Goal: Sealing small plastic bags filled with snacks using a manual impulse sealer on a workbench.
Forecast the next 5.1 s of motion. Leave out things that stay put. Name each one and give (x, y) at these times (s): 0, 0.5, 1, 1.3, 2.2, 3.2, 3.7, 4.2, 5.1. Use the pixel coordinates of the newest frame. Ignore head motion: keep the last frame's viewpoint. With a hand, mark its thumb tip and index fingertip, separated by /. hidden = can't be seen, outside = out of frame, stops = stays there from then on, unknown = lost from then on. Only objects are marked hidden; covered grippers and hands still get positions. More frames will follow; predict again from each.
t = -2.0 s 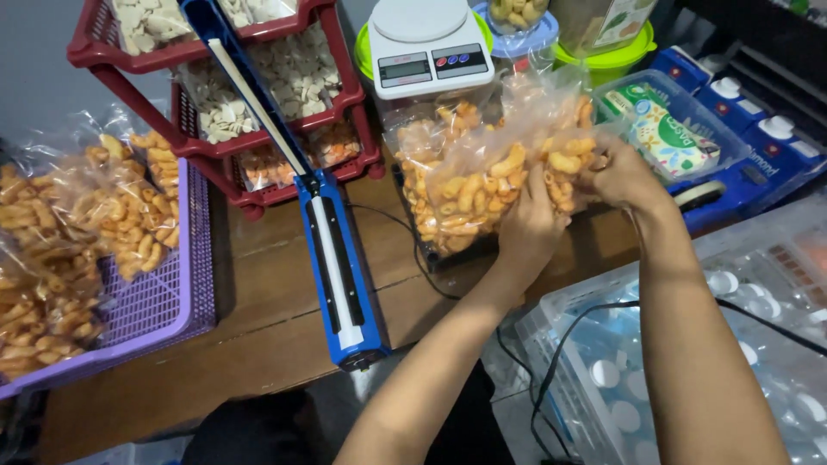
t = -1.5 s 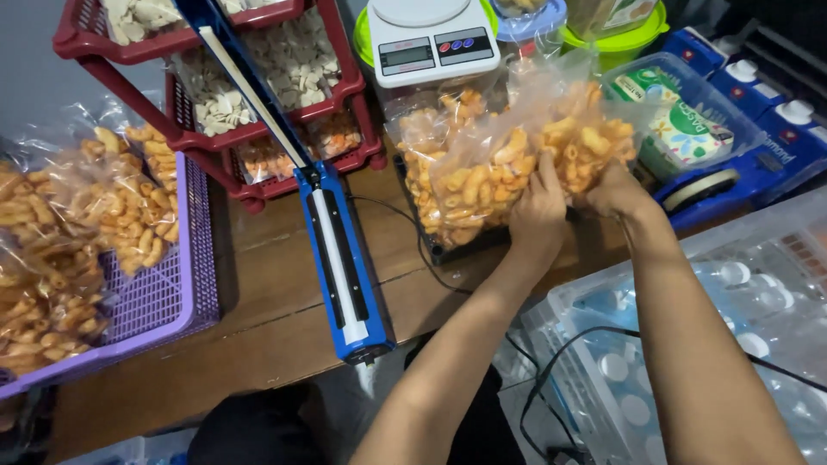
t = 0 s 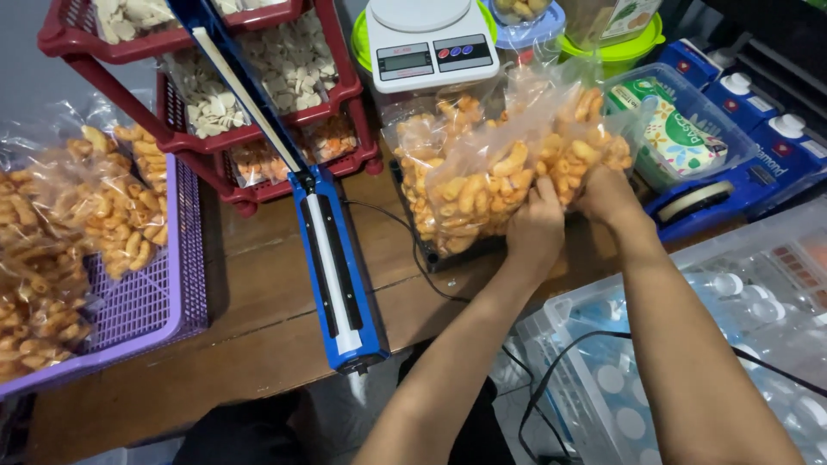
clear bag of orange snacks: (585, 150) (583, 151) (561, 181) (561, 181) hidden hidden hidden hidden hidden
small clear bag of orange curly snacks: (28, 305) (28, 305) (28, 305) (28, 305) (18, 276) (43, 277) outside (211, 304) (230, 338)
left hand: (561, 199)/(542, 185) (546, 205)/(538, 187) (554, 218)/(542, 183) (449, 224)/(437, 203) (13, 314)/outside (18, 310)/outside outside (147, 375)/(110, 369) (124, 397)/(93, 365)
right hand: (569, 202)/(569, 196) (561, 206)/(569, 196) (601, 172)/(607, 172) (459, 168)/(462, 167) (92, 331)/(91, 328) (94, 342)/(94, 341) outside (9, 308)/(40, 302) (172, 353)/(151, 341)

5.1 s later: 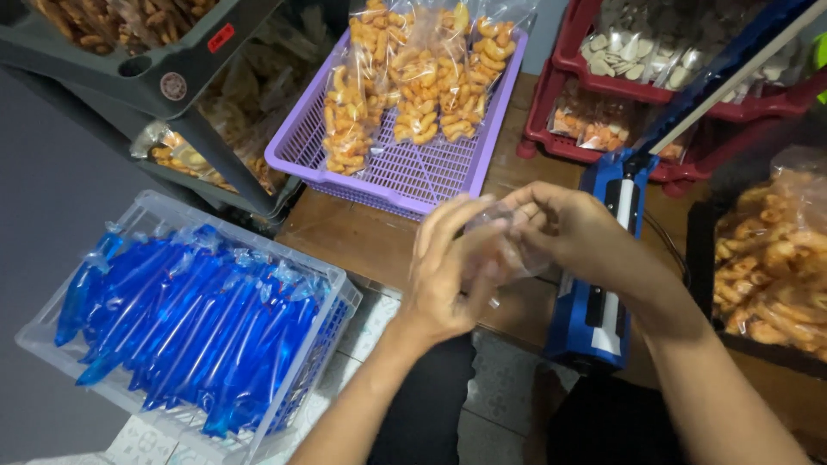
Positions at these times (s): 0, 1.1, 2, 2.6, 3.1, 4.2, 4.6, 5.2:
small clear bag of orange curly snacks: (491, 253) (500, 261) (509, 251) (508, 255) (513, 259) (505, 243) (498, 246) (499, 249)
left hand: (502, 261)/(506, 220) (482, 237)/(476, 237) (523, 282)/(492, 237) (516, 284)/(493, 240) (520, 284)/(495, 240) (517, 279)/(478, 226) (520, 276)/(482, 237) (514, 269)/(485, 239)
right hand: (508, 244)/(493, 222) (528, 248)/(539, 239) (591, 169)/(567, 150) (560, 184)/(547, 180) (546, 198)/(526, 217) (562, 205)/(549, 191) (513, 271)/(516, 221) (501, 229)/(508, 184)

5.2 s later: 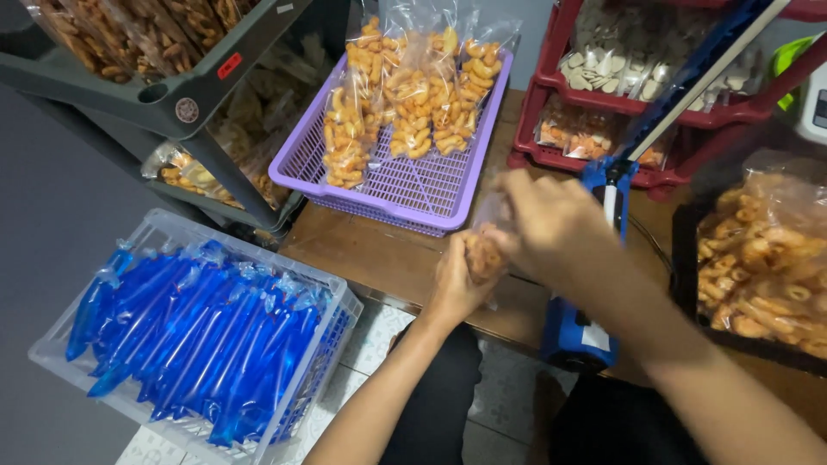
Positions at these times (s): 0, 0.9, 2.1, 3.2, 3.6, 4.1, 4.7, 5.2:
small clear bag of orange curly snacks: (485, 249) (500, 239) (510, 252) (530, 234) (523, 227) (513, 235) (519, 229) (530, 234)
left hand: (505, 273)/(476, 245) (501, 270)/(479, 240) (520, 292)/(493, 246) (527, 264)/(508, 207) (546, 272)/(498, 199) (516, 169)/(534, 161) (526, 172)/(524, 173) (550, 168)/(557, 164)
right hand: (487, 233)/(492, 190) (558, 195)/(543, 193) (528, 238)/(526, 190) (636, 178)/(654, 137) (531, 223)/(557, 190) (566, 222)/(547, 184) (579, 222)/(571, 220) (600, 229)/(605, 228)

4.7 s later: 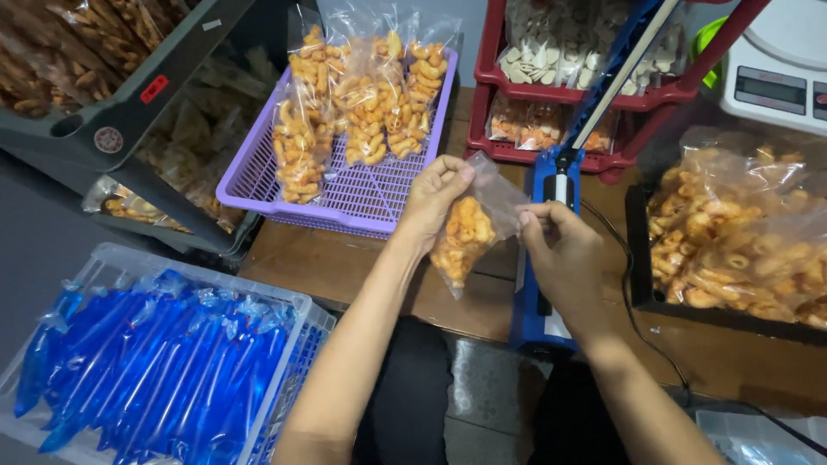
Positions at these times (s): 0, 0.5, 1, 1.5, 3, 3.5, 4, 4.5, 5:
small clear bag of orange curly snacks: (470, 227) (482, 232) (483, 231) (487, 234) (495, 236) (497, 247) (497, 250) (495, 251) (487, 253)
left hand: (472, 170)/(470, 171) (493, 164)/(500, 159) (493, 163)/(494, 155) (503, 162)/(509, 156) (531, 196)/(528, 203) (537, 203)/(532, 212) (540, 209)/(534, 217) (544, 214)/(537, 216) (534, 218)/(533, 215)
right hand: (526, 215)/(518, 214) (547, 220)/(551, 218) (539, 227)/(543, 207) (552, 223)/(545, 211) (652, 251)/(638, 246) (670, 258)/(656, 254) (667, 262)/(653, 260) (661, 261)/(647, 257) (653, 261)/(640, 257)

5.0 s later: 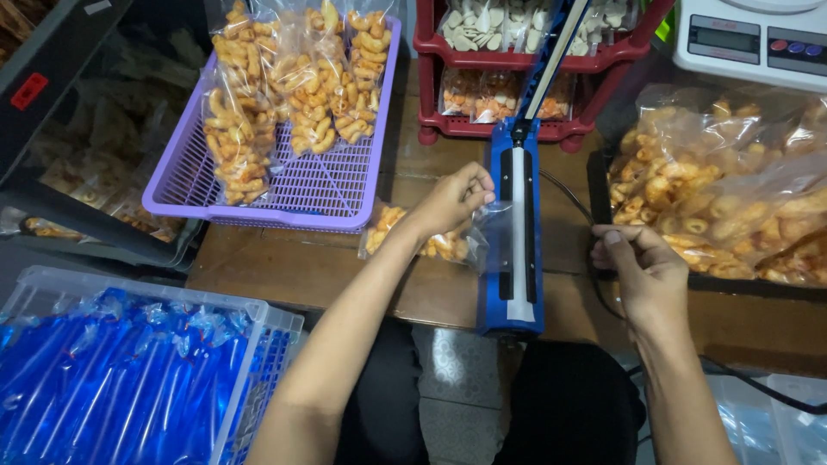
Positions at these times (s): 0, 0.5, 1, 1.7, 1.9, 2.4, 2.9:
left hand: (492, 196)/(490, 194) (476, 177)/(475, 168) (489, 175)/(490, 173) (506, 177)/(497, 182) (493, 188)/(490, 199) (501, 186)/(497, 195) (500, 195)/(491, 204)
right hand: (612, 233)/(600, 230) (488, 251)/(514, 236) (507, 242)/(502, 241) (522, 248)/(514, 239) (523, 245)/(513, 238) (525, 251)/(528, 238) (577, 245)/(582, 238)

